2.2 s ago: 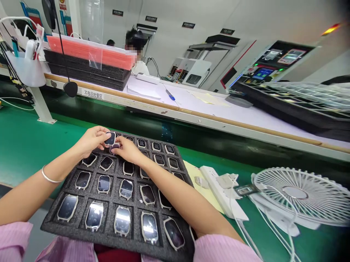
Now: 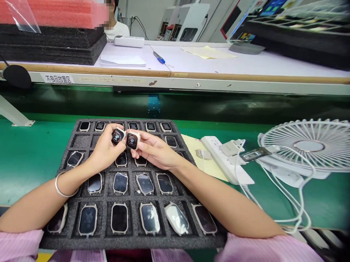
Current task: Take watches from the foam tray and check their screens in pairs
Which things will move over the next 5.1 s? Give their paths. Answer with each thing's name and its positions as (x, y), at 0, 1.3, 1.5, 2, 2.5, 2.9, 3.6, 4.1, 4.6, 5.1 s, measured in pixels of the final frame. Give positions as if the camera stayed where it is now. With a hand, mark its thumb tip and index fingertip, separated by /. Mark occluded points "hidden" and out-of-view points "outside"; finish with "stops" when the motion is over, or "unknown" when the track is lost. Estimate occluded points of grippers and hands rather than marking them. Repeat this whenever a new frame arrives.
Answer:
silver smartwatch body: (117, 136) (117, 136) (118, 136) (118, 136) (118, 137) (118, 134) (124, 137) stops
left hand: (125, 139)/(121, 129) (126, 140)/(123, 130) (127, 140)/(123, 130) (127, 141)/(123, 130) (127, 141)/(124, 131) (119, 129)/(121, 126) (125, 139)/(123, 129) (125, 141)/(124, 130) (127, 141)/(125, 130) (126, 143)/(124, 130)
right hand: (136, 145)/(126, 133) (137, 145)/(127, 133) (138, 145)/(127, 133) (138, 145)/(127, 133) (138, 146)/(127, 133) (138, 134)/(132, 128) (139, 142)/(135, 129) (138, 140)/(135, 129) (138, 142)/(135, 129) (137, 146)/(135, 129)

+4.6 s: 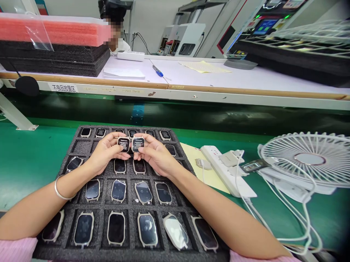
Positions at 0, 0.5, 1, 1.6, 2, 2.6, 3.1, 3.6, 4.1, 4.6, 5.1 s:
silver smartwatch body: (124, 144) (124, 145) (125, 146) (125, 147) (125, 146) (125, 146) (124, 145) (153, 226) (117, 152) (120, 142) (121, 144)
silver smartwatch body: (138, 144) (137, 145) (140, 146) (139, 145) (139, 146) (138, 145) (138, 145) (144, 150) (141, 147) (139, 145) (138, 146)
right hand: (137, 149)/(134, 137) (136, 153)/(134, 137) (138, 143)/(136, 138) (136, 151)/(135, 139) (136, 148)/(135, 139) (138, 151)/(135, 138) (137, 152)/(135, 137) (138, 166)/(139, 139) unknown

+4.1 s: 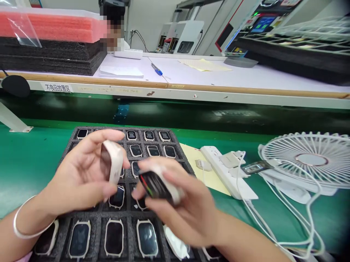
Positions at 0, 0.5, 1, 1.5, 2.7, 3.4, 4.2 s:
silver smartwatch body: (112, 162) (117, 145) (119, 147) (121, 146) (120, 145) (120, 145) (123, 146)
left hand: (123, 184)/(121, 138) (126, 152)/(120, 137) (118, 139)/(120, 135) (118, 138)/(122, 133) (123, 153)/(121, 135) stops

